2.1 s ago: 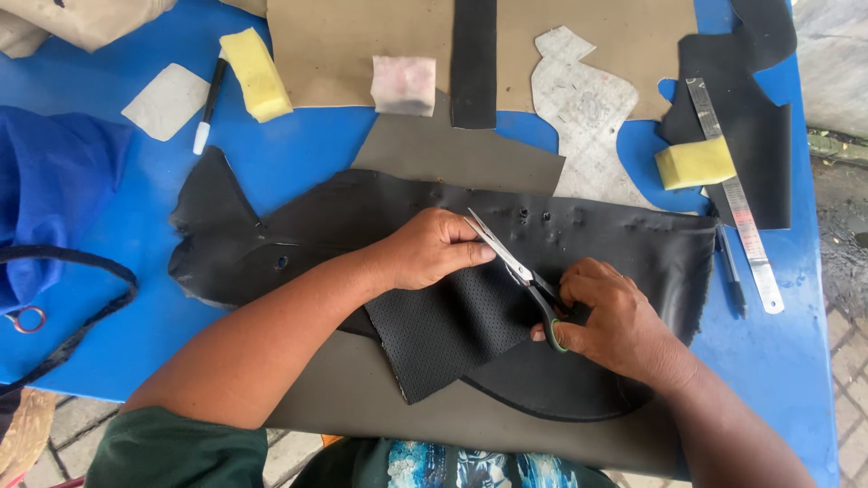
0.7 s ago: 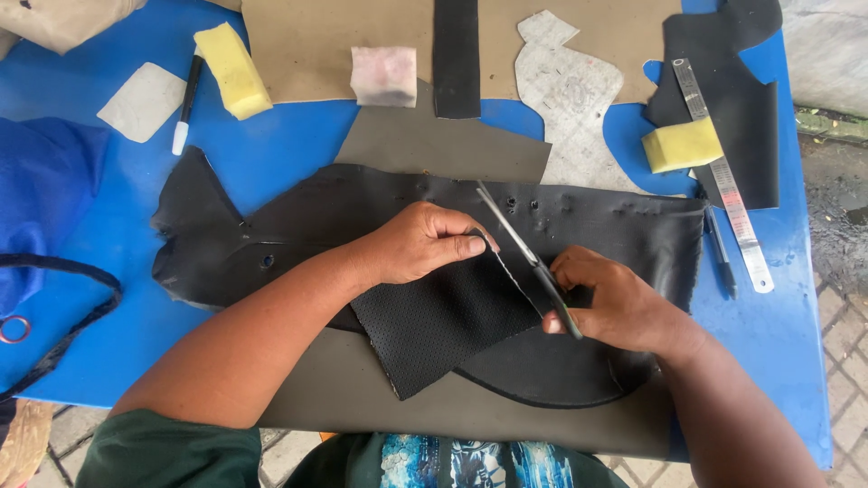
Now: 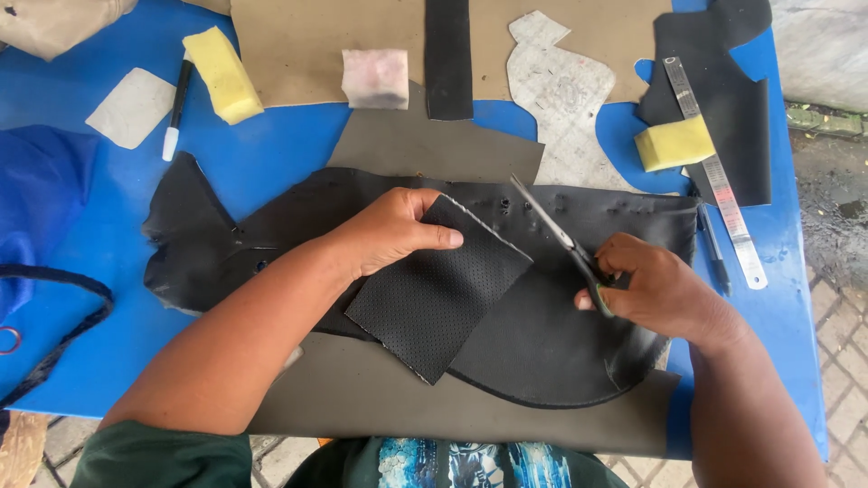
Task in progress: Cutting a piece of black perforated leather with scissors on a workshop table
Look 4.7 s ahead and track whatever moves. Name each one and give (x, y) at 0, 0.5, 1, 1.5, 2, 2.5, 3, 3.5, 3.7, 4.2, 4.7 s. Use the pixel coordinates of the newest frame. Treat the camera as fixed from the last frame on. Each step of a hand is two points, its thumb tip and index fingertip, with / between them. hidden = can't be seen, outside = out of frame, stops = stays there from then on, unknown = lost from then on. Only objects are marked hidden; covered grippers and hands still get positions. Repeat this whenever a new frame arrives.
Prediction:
black perforated leather piece: (438, 290) (437, 289) (438, 289) (437, 294) (433, 298) (440, 303) (446, 302) (455, 310) (452, 311) stops
scissors with black and green handles: (570, 247) (553, 268) (549, 266) (532, 264) (519, 260) (521, 265) (518, 251) (522, 253) (519, 253) (538, 268) (540, 261)
left hand: (457, 242)/(462, 230) (458, 237)/(472, 213) (459, 239)/(472, 219) (466, 246)/(471, 221) (470, 254)/(475, 229) (475, 254)/(477, 235) (480, 245)/(488, 217) (490, 254)/(501, 228) (485, 253)/(496, 229) (479, 239)/(466, 251) (476, 237)/(484, 235)
right hand: (580, 302)/(611, 292) (579, 329)/(598, 301) (573, 322)/(597, 299) (557, 318)/(577, 299) (539, 307)/(560, 288) (540, 303)/(548, 283) (530, 299)/(544, 280) (542, 300)/(548, 278) (545, 297)/(547, 278) (585, 300)/(584, 291) (566, 320)/(586, 294)

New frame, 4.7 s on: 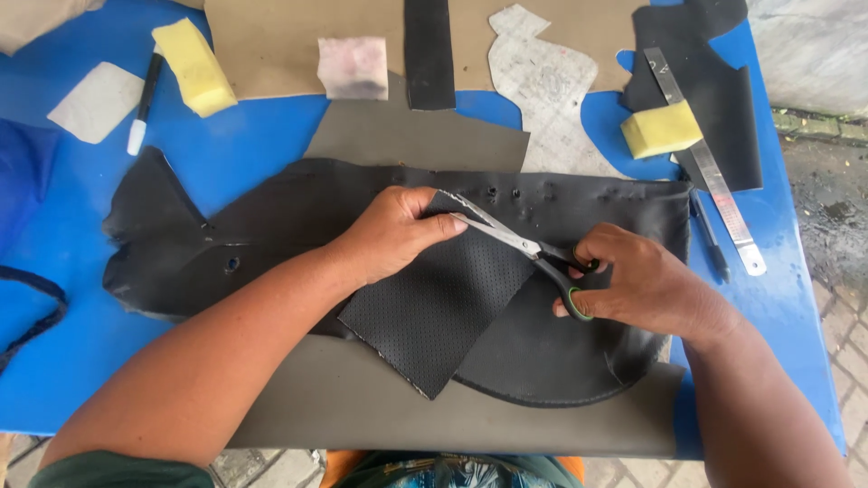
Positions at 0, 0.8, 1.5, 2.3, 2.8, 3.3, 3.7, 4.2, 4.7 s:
scissors with black and green handles: (530, 249) (515, 244) (506, 246) (517, 240) (508, 248) (518, 238) (527, 246) (516, 244) (515, 242)
right hand: (561, 310)/(581, 283) (555, 304)/(562, 280) (543, 305)/(553, 278) (554, 294)/(566, 280) (546, 302)/(553, 285) (536, 302)/(559, 281) (560, 307)/(582, 281) (545, 297)/(584, 286) (552, 300)/(565, 282)

